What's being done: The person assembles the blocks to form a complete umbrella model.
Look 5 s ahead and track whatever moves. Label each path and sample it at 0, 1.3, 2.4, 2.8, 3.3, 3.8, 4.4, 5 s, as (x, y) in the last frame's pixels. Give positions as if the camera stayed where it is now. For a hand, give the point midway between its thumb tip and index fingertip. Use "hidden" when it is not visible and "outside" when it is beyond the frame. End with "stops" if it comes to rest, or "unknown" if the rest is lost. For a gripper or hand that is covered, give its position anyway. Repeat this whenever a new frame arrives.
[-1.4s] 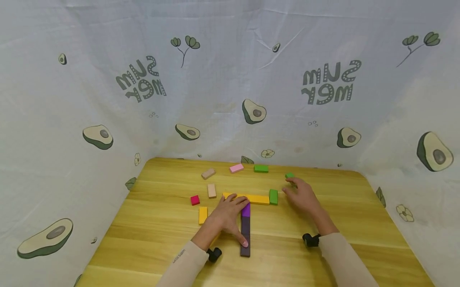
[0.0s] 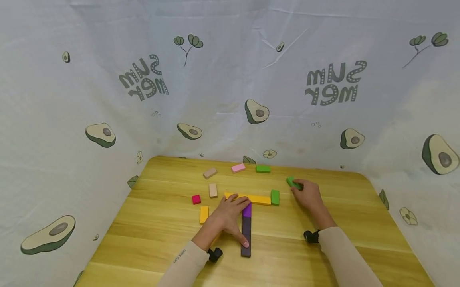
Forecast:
green rectangular block: (294, 183) (270, 182) stops
right hand: (302, 185) (278, 183) (279, 185) (279, 185) (279, 185) (280, 183) (278, 175) (280, 175)

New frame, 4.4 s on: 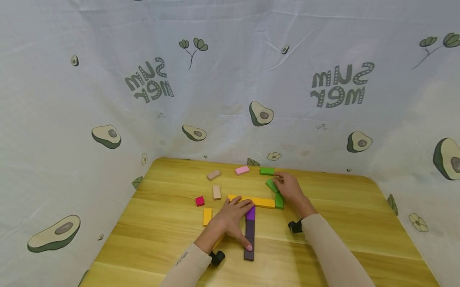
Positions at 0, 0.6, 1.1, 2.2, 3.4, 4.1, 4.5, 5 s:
green rectangular block: (267, 171) (272, 175) (280, 179) (261, 175) (258, 178) stops
right hand: (282, 177) (285, 178) (290, 180) (270, 177) (270, 180) (270, 180) (271, 180) (276, 179)

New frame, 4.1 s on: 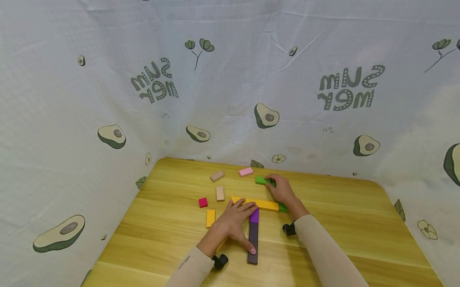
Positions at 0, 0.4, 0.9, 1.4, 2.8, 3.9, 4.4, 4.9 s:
right hand: (275, 182) (275, 182) (281, 182) (282, 192) unknown

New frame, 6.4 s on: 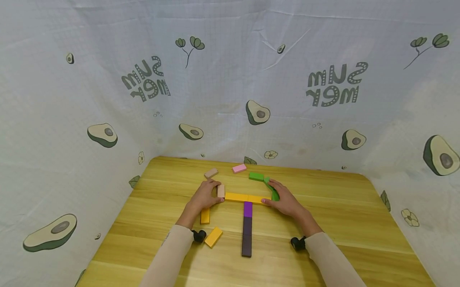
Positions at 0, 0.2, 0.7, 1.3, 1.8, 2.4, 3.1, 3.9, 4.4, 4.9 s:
natural wood block: (211, 173) (211, 173) (211, 173) (211, 173) (211, 173) (211, 173) (220, 175) (228, 178) stops

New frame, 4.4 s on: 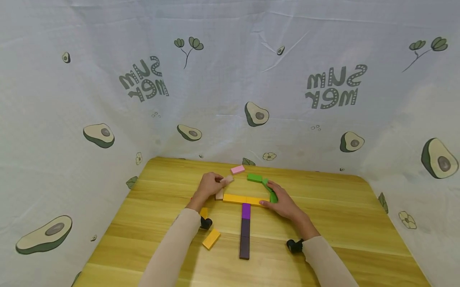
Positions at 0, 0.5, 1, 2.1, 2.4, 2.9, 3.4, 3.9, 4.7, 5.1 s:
left hand: (233, 181) (232, 181) (232, 182) (242, 171) (245, 172) (244, 173) (245, 177) stops

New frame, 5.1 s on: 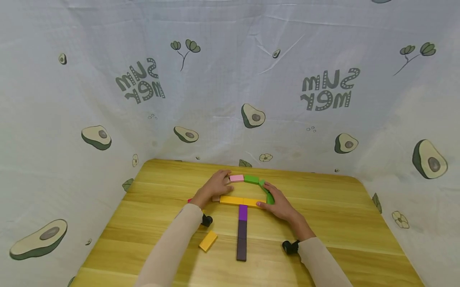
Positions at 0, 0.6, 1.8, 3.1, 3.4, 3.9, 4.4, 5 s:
yellow rectangular block: (208, 241) (208, 241) (208, 241) (209, 238) (209, 237) (212, 242) (226, 260) (230, 263)
left hand: (241, 181) (242, 186) (231, 219) (224, 239) (223, 240) (225, 246) (238, 267) (243, 269)

